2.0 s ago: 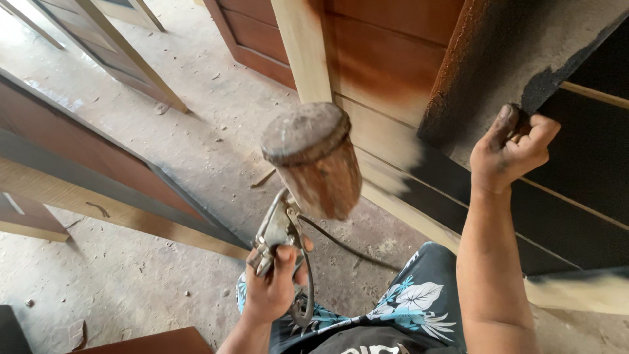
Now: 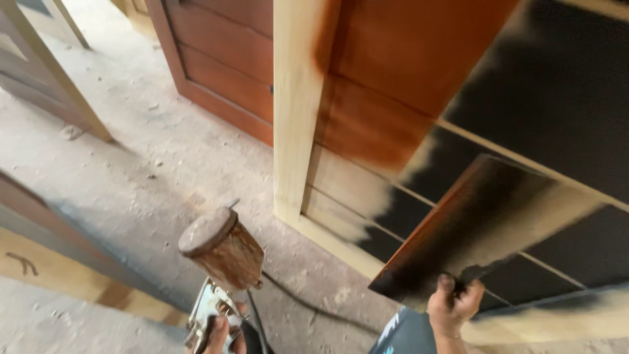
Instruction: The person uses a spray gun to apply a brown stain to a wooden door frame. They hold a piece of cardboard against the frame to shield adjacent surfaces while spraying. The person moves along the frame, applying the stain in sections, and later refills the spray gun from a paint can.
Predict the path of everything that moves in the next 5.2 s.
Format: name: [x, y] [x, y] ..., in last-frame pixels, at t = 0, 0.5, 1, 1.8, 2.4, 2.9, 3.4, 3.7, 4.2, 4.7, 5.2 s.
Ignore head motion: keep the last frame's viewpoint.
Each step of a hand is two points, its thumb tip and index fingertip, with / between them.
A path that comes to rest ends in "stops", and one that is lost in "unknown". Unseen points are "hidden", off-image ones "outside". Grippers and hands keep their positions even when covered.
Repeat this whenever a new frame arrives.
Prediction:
metal spray gun with paint cup: [221, 275] [212, 260] [199, 239] [227, 208] [272, 229] [347, 250] [408, 280] [413, 285] [402, 283] [397, 289] [392, 282]
paint-stained cardboard shield: [482, 231] [467, 208] [455, 189] [457, 193] [454, 173] [462, 167] [457, 173] [459, 174] [462, 174] [461, 172] [460, 167]

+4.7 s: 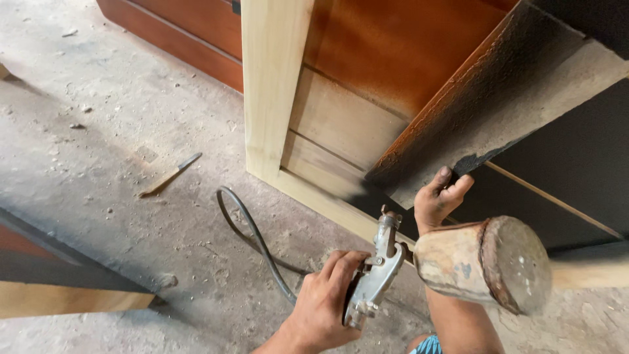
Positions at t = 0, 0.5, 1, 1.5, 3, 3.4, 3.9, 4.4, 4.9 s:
metal spray gun with paint cup: [432, 265] [423, 256] [362, 206] [428, 261] [386, 182] [413, 149] [377, 154] [374, 156] [403, 150]
paint-stained cardboard shield: [496, 108] [495, 102] [501, 96] [493, 100] [517, 80] [519, 94] [505, 97] [505, 88] [511, 94]
left hand: [358, 310]/[363, 253] [352, 307]/[351, 254] [317, 270]/[302, 232] [358, 323]/[353, 260] [321, 254]/[303, 204] [340, 233]/[314, 180] [325, 228]/[308, 188] [327, 230]/[307, 190] [340, 231]/[319, 178]
right hand: [446, 168]/[455, 170] [448, 167]/[455, 172] [445, 165]/[452, 169] [447, 168]/[455, 170] [434, 166]/[465, 163] [448, 166]/[454, 172] stops

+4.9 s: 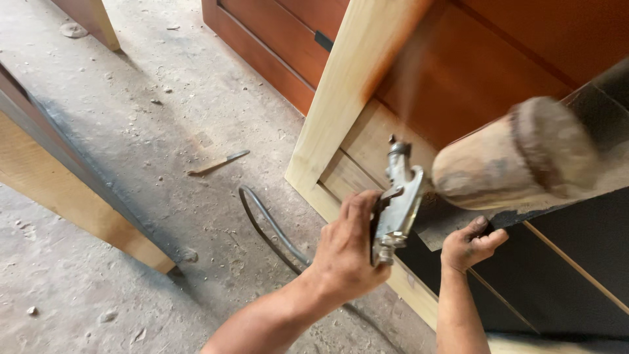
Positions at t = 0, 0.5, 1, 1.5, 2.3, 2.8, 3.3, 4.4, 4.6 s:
metal spray gun with paint cup: [457, 182] [300, 139] [261, 133] [225, 141] [336, 169] [344, 169] [332, 166] [248, 158] [266, 170]
paint-stained cardboard shield: [560, 167] [526, 175] [507, 182] [545, 217] [532, 198] [526, 195] [532, 198] [491, 233] [481, 228]
left hand: [380, 241]/[377, 188] [296, 209]/[291, 190] [253, 190]/[244, 171] [236, 213]/[233, 198] [315, 231]/[319, 233] [332, 244]/[334, 221] [325, 245]/[321, 221] [264, 217]/[256, 196] [268, 210]/[261, 191]
right hand: [483, 216]/[489, 225] [474, 218]/[486, 223] [476, 219]/[487, 222] [490, 266]/[500, 264] [479, 245]/[489, 249] [477, 246]/[484, 254] [477, 249]/[487, 253] [482, 266]/[505, 258] [472, 262]/[484, 258]

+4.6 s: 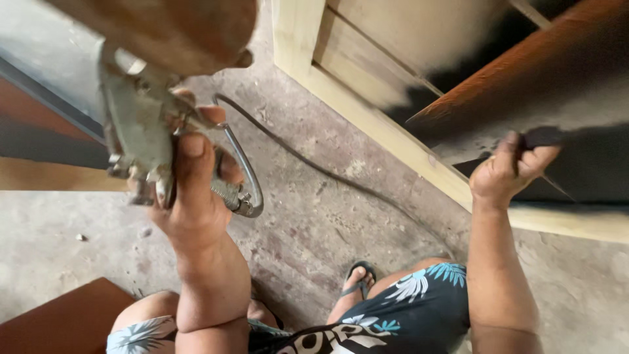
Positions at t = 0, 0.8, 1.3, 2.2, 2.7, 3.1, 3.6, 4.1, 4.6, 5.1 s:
metal spray gun with paint cup: [167, 74] [255, 77] [281, 55] [397, 143] [350, 124] [329, 136] [343, 132] [341, 133] [338, 136] [310, 124]
paint-stained cardboard shield: [536, 88] [500, 94] [497, 81] [526, 60] [481, 81] [472, 88] [457, 100] [446, 108] stops
left hand: [194, 138]/[177, 110] [257, 135]/[242, 112] [268, 135]/[256, 111] [344, 185]/[348, 168] [334, 184]/[339, 169] [333, 207]/[339, 207] [334, 185]/[338, 181] [333, 180]/[336, 181] [329, 177]/[331, 181] [308, 162]/[311, 165]
right hand: [513, 137]/[532, 129] [450, 130]/[460, 127] [453, 124]/[461, 127] [448, 118]/[458, 125] [448, 119]/[458, 126] [449, 118]/[459, 126] [449, 120]/[459, 128] [450, 119]/[459, 128] stops

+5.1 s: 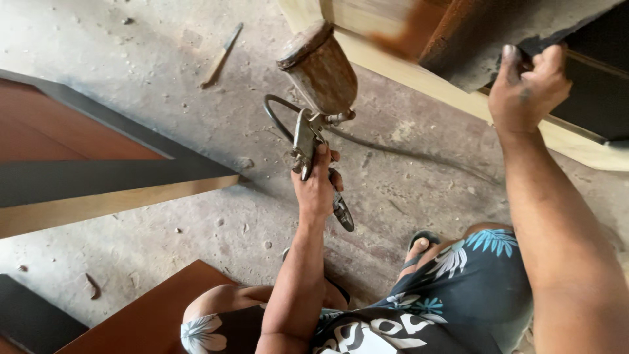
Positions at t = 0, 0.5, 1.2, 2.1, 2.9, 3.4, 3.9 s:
metal spray gun with paint cup: [316, 103] [286, 96] [342, 109] [285, 89] [268, 70] [303, 88] [275, 60]
paint-stained cardboard shield: [506, 31] [503, 34] [499, 32] [514, 15] outside [516, 11] outside
left hand: [322, 146]/[328, 147] [300, 143]/[307, 141] [337, 156]/[342, 156] [299, 141]/[305, 139] [302, 141]/[306, 128] [319, 136]/[324, 132] [303, 128]/[309, 118]
right hand: [517, 50]/[523, 55] [516, 54]/[525, 58] [512, 54]/[524, 60] [509, 56]/[526, 59] [504, 57]/[519, 64] [507, 53]/[518, 64] [506, 52]/[518, 64]

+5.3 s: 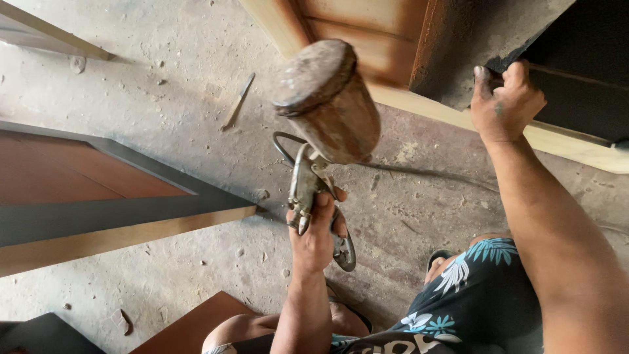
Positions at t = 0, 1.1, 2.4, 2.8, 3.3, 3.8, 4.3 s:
metal spray gun with paint cup: [322, 138] [353, 153] [295, 143] [289, 138] [311, 134] [259, 144] [318, 149]
paint-stained cardboard shield: [482, 41] [498, 20] [505, 12] [513, 1] outside outside [501, 13]
left hand: [324, 194]/[331, 185] [344, 184]/[362, 188] [297, 175]/[316, 155] [291, 176]/[312, 170] [300, 181]/[319, 184] [266, 190]/[275, 175] [302, 197]/[320, 199]
right hand: [484, 72]/[497, 79] [493, 59]/[517, 72] [496, 53]/[518, 72] [495, 56]/[517, 73] [484, 59]/[509, 70] [483, 56]/[503, 67] [485, 59]/[502, 68]

